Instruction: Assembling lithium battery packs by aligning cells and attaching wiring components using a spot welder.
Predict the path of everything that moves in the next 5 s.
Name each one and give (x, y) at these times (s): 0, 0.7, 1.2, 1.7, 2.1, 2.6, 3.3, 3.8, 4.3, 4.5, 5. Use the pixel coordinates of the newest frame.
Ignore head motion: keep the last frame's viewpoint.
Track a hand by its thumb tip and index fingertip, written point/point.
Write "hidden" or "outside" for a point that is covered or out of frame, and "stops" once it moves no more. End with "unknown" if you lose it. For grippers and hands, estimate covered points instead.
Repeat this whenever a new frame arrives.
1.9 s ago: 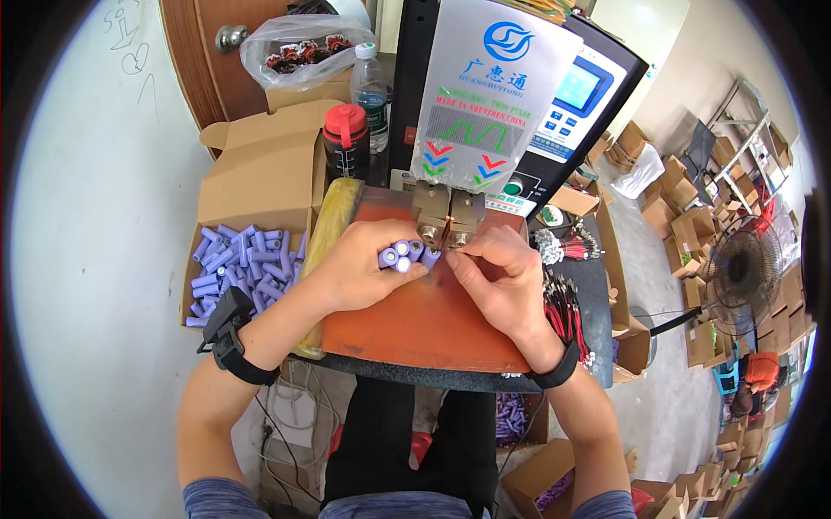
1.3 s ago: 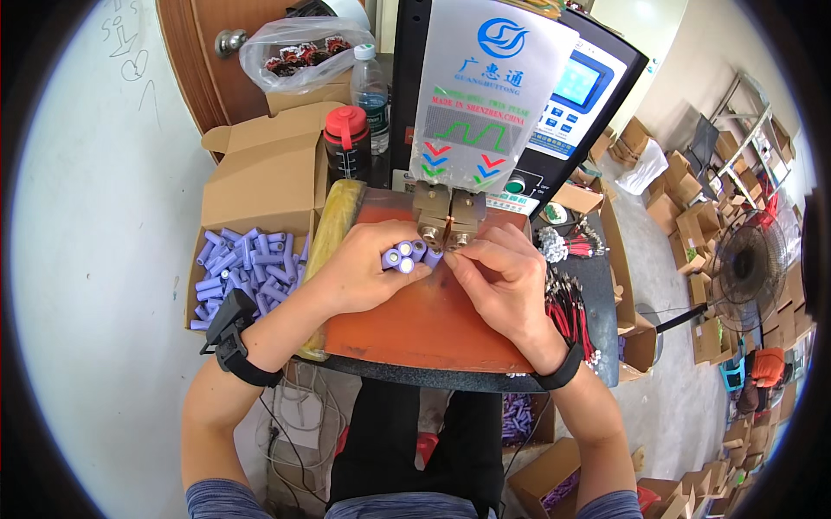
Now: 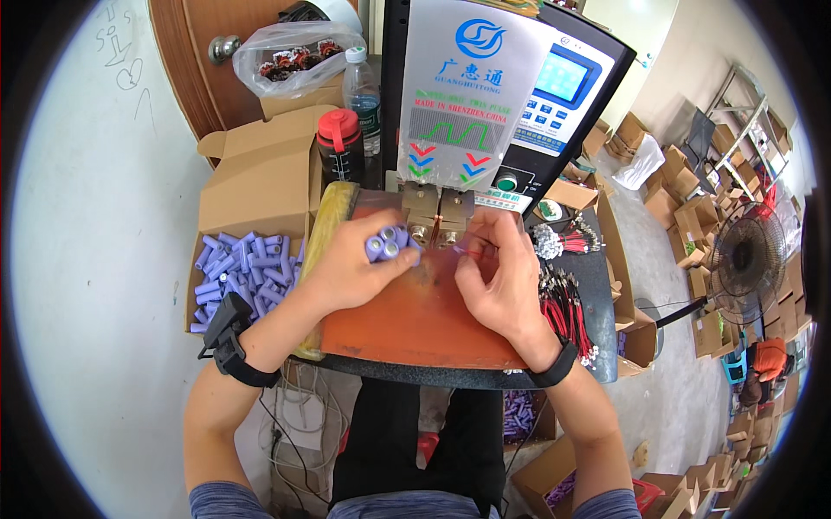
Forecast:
handful of purple battery cells: (387, 244) (396, 259) (403, 269) (402, 264) (402, 260) (404, 259) (391, 261) (391, 261) (387, 264) (390, 265) (397, 265)
purple battery cell: (414, 243) (425, 253) (431, 260) (428, 254) (426, 252) (426, 252) (502, 303) hidden hidden hidden hidden
red and black wire lead: (469, 250) (469, 245) (465, 253) (455, 251) (452, 253) (455, 252) (546, 298) hidden hidden hidden hidden
red and black wire lead: hidden hidden hidden hidden hidden hidden hidden hidden (592, 337) (602, 338) (627, 299)
left hand: (413, 259)/(410, 238) (425, 270)/(417, 252) (435, 278)/(418, 265) (433, 268)/(429, 255) (437, 267)/(426, 258) (438, 267)/(430, 252) (421, 279)/(419, 260) (418, 273)/(429, 258) (414, 279)/(426, 262) (417, 281)/(427, 263) (420, 277)/(431, 252)
right hand: (465, 252)/(469, 231) (462, 245)/(465, 239) (463, 253)/(464, 250) (452, 252)/(454, 248) (448, 255)/(452, 251) (447, 253)/(454, 248) (527, 300)/(527, 294) (609, 384)/(608, 378) (590, 332)/(599, 337) (602, 336)/(600, 335) (628, 299)/(625, 294)

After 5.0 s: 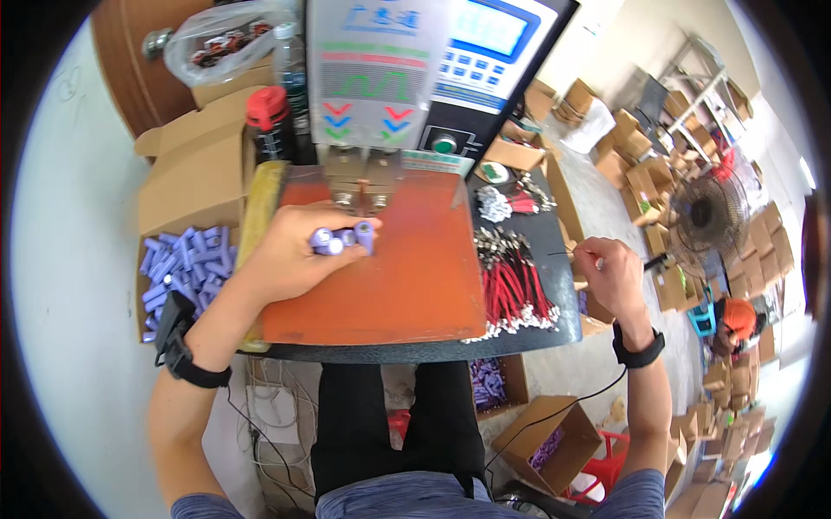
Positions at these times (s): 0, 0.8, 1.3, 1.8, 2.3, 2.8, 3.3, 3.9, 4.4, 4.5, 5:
purple battery cell: (365, 235) (363, 228) (364, 228) (363, 230) (357, 229) (356, 229) (361, 226) (365, 226) (363, 227) (364, 226) (494, 290)
red and black wire lead: (584, 257) (392, 219) (391, 220) (394, 221) (415, 213) (406, 214) (394, 217) (391, 218) (390, 221) (391, 221) (539, 275)
left hand: (358, 251)/(367, 223) (359, 247)/(353, 232) (361, 241)/(357, 233) (359, 243)/(358, 232) (357, 241)/(362, 225) (362, 244)/(351, 223) (368, 239)/(361, 230) (372, 241)/(365, 232) (370, 243)/(365, 230) (369, 243)/(367, 229) (372, 265)/(364, 243)
right hand: (586, 257)/(582, 252) (403, 208)/(401, 213) (399, 220)/(402, 221) (396, 222)/(401, 221) (400, 211)/(409, 195) (393, 215)/(394, 207) (389, 218)/(393, 214) (385, 222)/(392, 216) (383, 224)/(388, 220) (383, 224)/(389, 220) (520, 277)/(522, 272)

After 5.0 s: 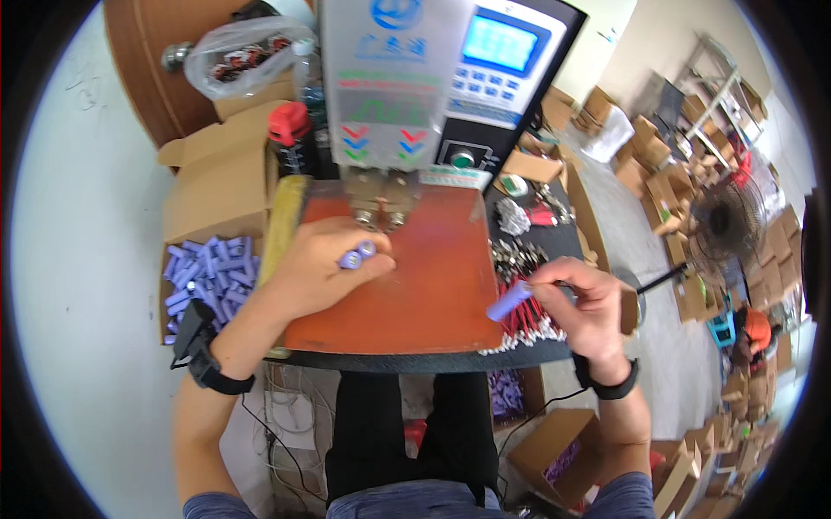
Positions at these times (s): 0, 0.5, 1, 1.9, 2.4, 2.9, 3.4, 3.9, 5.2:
handful of purple battery cells: (357, 254) (344, 248) (329, 239) (352, 255) (353, 248) (354, 245) (353, 245) (353, 252) (339, 227)
purple battery cell: hidden (360, 241) (350, 232) (383, 239) (377, 240) (381, 236) (382, 236) (384, 237) hidden
red and black wire lead: hidden hidden (573, 287) (418, 220) (421, 231) (428, 230) (419, 235) (427, 242) (423, 226)
left hand: (392, 276)/(384, 255) (382, 256)/(345, 254) (368, 248)/(355, 237) (381, 257)/(380, 239) (381, 252)/(381, 233) (378, 255)/(371, 237) (378, 251)/(379, 227) (382, 257)/(379, 240) (367, 229)/(366, 224)
right hand: (534, 288)/(536, 283) (570, 303)/(570, 302) (575, 289)/(574, 293) (431, 228)/(425, 220) (416, 235)/(418, 229) (419, 234)/(422, 231) (406, 241)/(410, 234) (418, 240)/(420, 239) (427, 227)/(431, 219)

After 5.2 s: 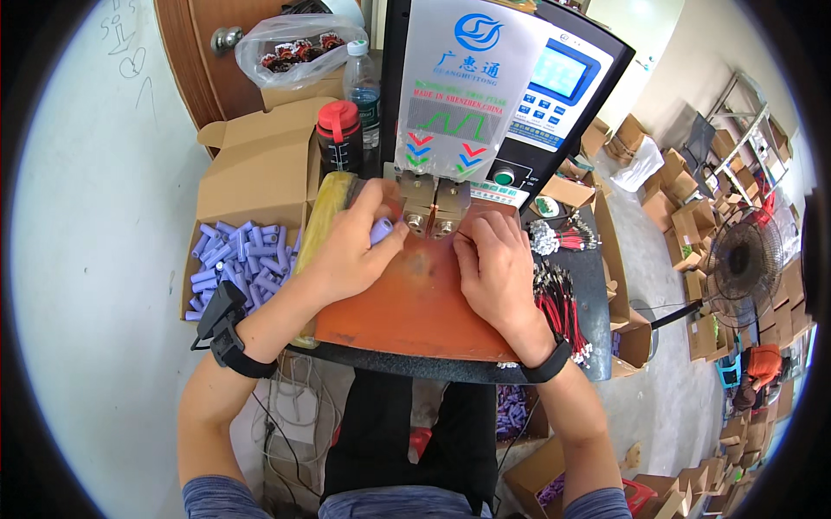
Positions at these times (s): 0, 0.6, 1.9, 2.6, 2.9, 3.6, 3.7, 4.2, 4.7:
handful of purple battery cells: (380, 230) (350, 204) (391, 250) (393, 254) stops
purple battery cell: hidden (362, 183) (417, 242) (420, 246) stops
red and black wire lead: (461, 237) (465, 231) (492, 238) (480, 239) (441, 280) (466, 224) stops
left hand: (408, 234)/(407, 229) (381, 202)/(373, 199) (413, 257)/(411, 240) (417, 264)/(415, 250) (419, 262)/(418, 248) stops
right hand: (465, 240)/(469, 232) (474, 231)/(468, 226) (526, 212)/(522, 206) (505, 210)/(496, 206) (449, 239)/(454, 249) (468, 227)/(471, 249) (468, 229)/(471, 251) stops

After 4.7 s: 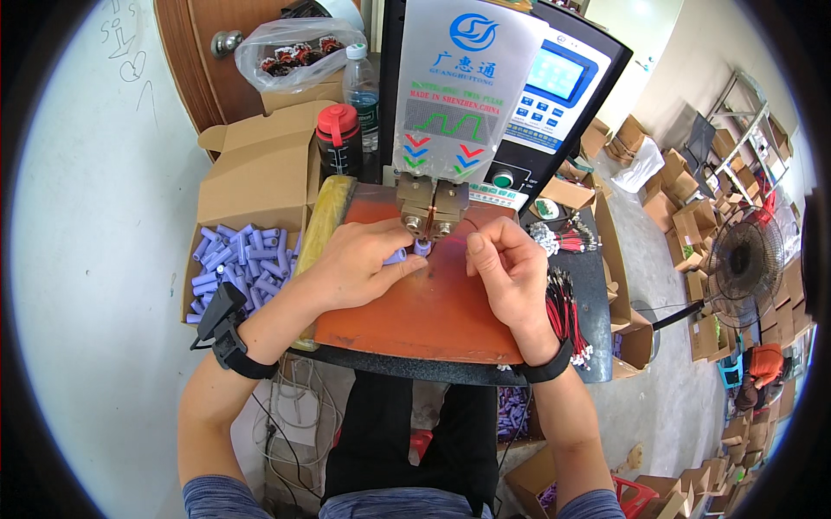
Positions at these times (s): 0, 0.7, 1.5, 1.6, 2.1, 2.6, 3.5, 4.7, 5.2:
handful of purple battery cells: (395, 256) (393, 255) (372, 259) (380, 249) (363, 236) (367, 243) (381, 250) (388, 252) (388, 251)
purple battery cell: (422, 248) (419, 247) (551, 356) (587, 392) hidden hidden hidden hidden hidden
purple battery cell: hidden hidden hidden hidden (394, 244) (398, 246) (414, 250) stops
red and black wire lead: (467, 224) (450, 244) (583, 328) (605, 380) hidden hidden hidden hidden hidden
red and black wire lead: hidden hidden hidden hidden (575, 328) (587, 317) (603, 274) (454, 247) (450, 248)
left hand: (419, 267)/(417, 246) (419, 265)/(414, 249) (399, 269)/(386, 267) (391, 264)/(383, 261) (401, 247)/(397, 239) (405, 260)/(398, 246) (412, 267)/(415, 245) stops
right hand: (465, 238)/(469, 254) (453, 244)/(460, 258) (597, 319)/(592, 338) (622, 370)/(621, 383) (574, 324)/(581, 330) (583, 315)/(585, 319) (607, 280)/(601, 273) (459, 249)/(455, 247) (451, 250)/(445, 242)

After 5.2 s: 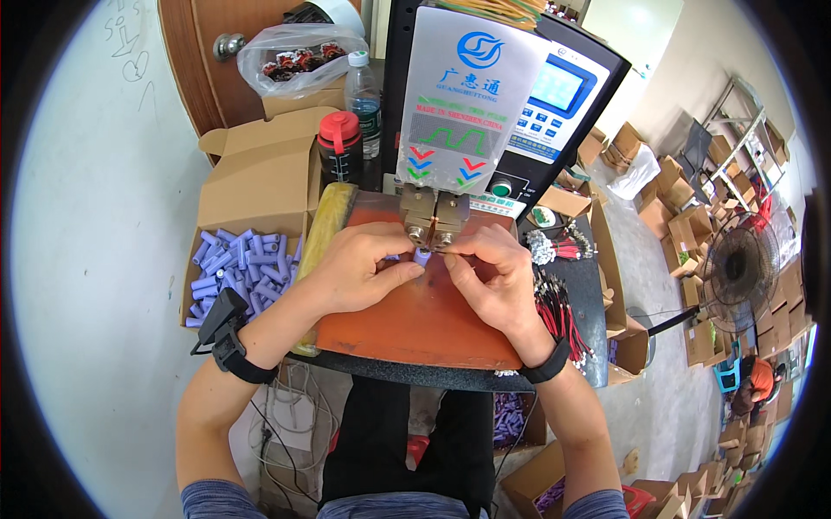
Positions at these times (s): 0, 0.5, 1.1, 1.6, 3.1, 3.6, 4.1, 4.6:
purple battery cell: (422, 257) (420, 258) (416, 251) (423, 256) (502, 308) hidden hidden hidden
red and black wire lead: (453, 256) (452, 256) (463, 249) (453, 254) (543, 303) hidden hidden hidden
left hand: (416, 273)/(415, 257) (418, 270)/(414, 258) (414, 258)/(411, 246) (423, 272)/(409, 262) (412, 265)/(427, 246) (398, 261)/(394, 251) (399, 272)/(400, 258) (401, 275)/(404, 258)
right hand: (453, 258)/(448, 250) (450, 257)/(447, 253) (453, 248)/(450, 240) (450, 253)/(452, 249) (528, 303)/(532, 300) (602, 360)/(601, 357) (582, 320)/(581, 326) (580, 323)/(588, 331)

